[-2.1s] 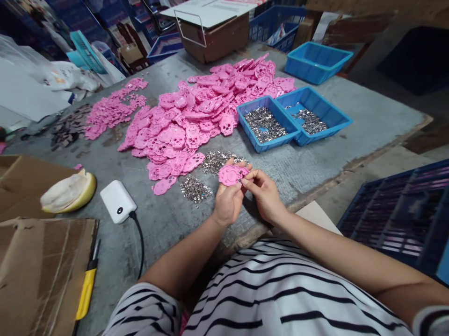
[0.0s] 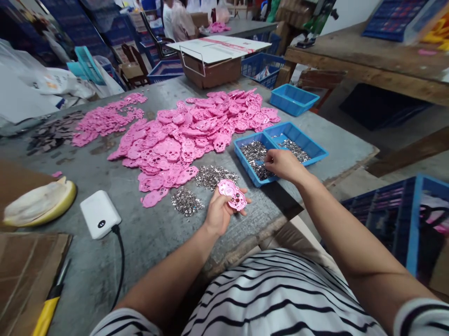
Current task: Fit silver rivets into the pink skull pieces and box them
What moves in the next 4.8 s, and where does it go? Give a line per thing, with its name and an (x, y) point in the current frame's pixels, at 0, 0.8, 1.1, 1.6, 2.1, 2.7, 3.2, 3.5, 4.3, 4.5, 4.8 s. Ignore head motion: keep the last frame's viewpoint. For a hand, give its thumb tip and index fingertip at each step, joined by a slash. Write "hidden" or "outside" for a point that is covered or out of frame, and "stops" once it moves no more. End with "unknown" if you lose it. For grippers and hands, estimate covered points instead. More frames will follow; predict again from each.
left hand: (233, 196)/(231, 185) (233, 195)/(231, 184) (233, 194)/(230, 181) (240, 195)/(231, 183) (246, 199)/(230, 185) (242, 197)/(226, 185) (245, 199)/(232, 187) (248, 200)/(232, 189) (245, 203)/(231, 188) (242, 202)/(230, 187) (236, 194)/(231, 182)
right hand: (268, 165)/(265, 167) (286, 153)/(283, 154) (278, 149)/(276, 151) (248, 189)/(250, 186) (244, 202)/(245, 197) (241, 201)/(244, 199) (244, 197)/(245, 200) (245, 199)/(242, 199) (242, 198)/(243, 198) (242, 199)/(244, 202) (243, 197)/(247, 204)

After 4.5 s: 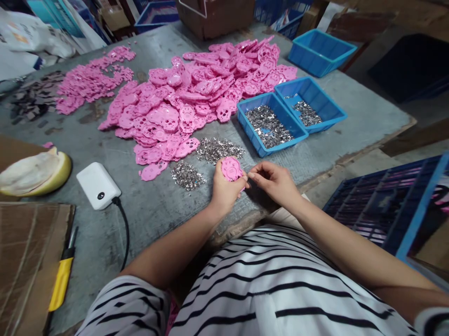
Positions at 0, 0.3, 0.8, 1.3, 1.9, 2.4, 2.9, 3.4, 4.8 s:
pink plastic skull piece: (232, 170) (238, 176) (241, 177) (240, 177) (241, 174) (242, 175) (241, 175) (236, 172) (237, 173)
left hand: (249, 177)/(235, 161) (243, 168)/(237, 155) (236, 165)/(240, 159) (236, 167)/(240, 158) (253, 181)/(241, 159) (249, 183)/(242, 161) (249, 182)/(243, 160) (254, 169)/(236, 161) (256, 173)/(240, 161)
right hand: (248, 174)/(251, 177) (250, 172)/(254, 180) (247, 178)/(251, 186) (247, 177)/(249, 183) (267, 137)/(266, 132) (264, 131)/(263, 134) (277, 115)/(272, 118) (249, 166)/(248, 174) (249, 172)/(248, 176)

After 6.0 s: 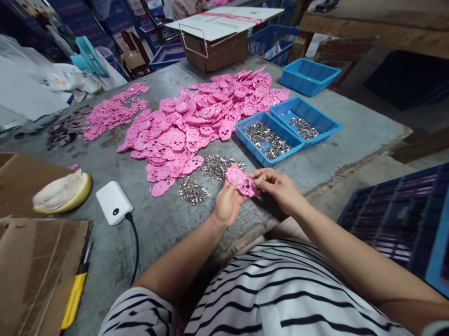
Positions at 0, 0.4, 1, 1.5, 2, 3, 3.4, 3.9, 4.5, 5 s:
left hand: (239, 177)/(238, 164) (244, 179)/(235, 159) (248, 182)/(234, 160) (245, 181)/(234, 161) (241, 180)/(244, 171) (251, 186)/(242, 178) (257, 188)/(241, 181) (254, 188)/(241, 180) (245, 193)/(239, 181) (246, 193)/(240, 179)
right hand: (252, 181)/(260, 188) (250, 179)/(256, 187) (250, 178)/(255, 187) (250, 180)/(252, 181) (300, 124)/(299, 122) (263, 162)/(270, 166) (254, 185)/(254, 193) (254, 186)/(254, 195) (251, 188)/(250, 193) (246, 188)/(250, 195)

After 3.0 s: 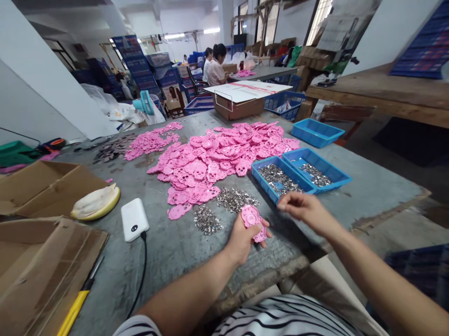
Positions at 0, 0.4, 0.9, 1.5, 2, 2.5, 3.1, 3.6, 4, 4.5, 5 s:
pink plastic skull piece: (253, 222) (252, 224) (251, 223) (250, 222) (248, 220) (257, 226) (259, 228) stops
left hand: (265, 224)/(255, 214) (270, 226)/(255, 217) (268, 226)/(254, 216) (257, 230)/(252, 217) (258, 230)/(254, 215) (258, 223)/(259, 214) (261, 224)/(264, 218) (261, 224)/(266, 221) (261, 225)/(267, 224) (262, 225)/(268, 224) (268, 232)/(269, 223)
right hand: (276, 202)/(283, 207) (267, 224)/(267, 231) (267, 224)/(267, 233) (263, 226)/(263, 231) (259, 225)/(262, 233) (264, 221)/(268, 230) (262, 228)/(267, 235) (261, 228)/(267, 235) stops

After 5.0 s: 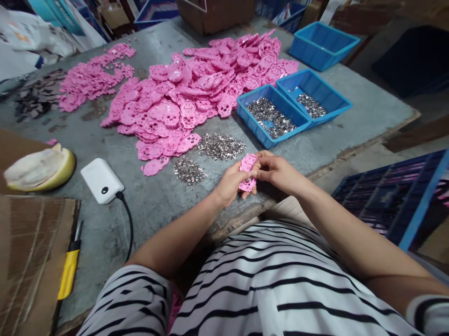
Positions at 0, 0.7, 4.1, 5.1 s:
left hand: (256, 173)/(257, 165) (255, 177)/(255, 163) outside (154, 182)/(156, 178)
right hand: (247, 174)/(255, 177) (259, 160)/(259, 166) (255, 186)/(256, 185) (262, 182)/(260, 186)

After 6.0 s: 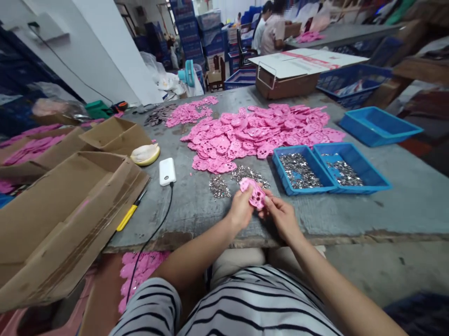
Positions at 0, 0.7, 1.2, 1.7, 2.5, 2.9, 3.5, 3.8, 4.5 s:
pink plastic skull piece: (253, 193) (250, 181) (252, 183) (256, 182) (257, 183) (262, 184) stops
left hand: (254, 179)/(259, 184) (252, 171)/(256, 182) (251, 172)/(256, 181) (269, 188)/(261, 182) (257, 176)/(265, 181) (266, 189)/(267, 174) stops
right hand: (264, 197)/(263, 206) (277, 190)/(274, 185) (270, 186)/(268, 187) (267, 184)/(269, 191) (268, 183)/(272, 192) (270, 187)/(271, 194) (269, 188)/(270, 196) (269, 188)/(271, 197) (274, 187)/(276, 192)

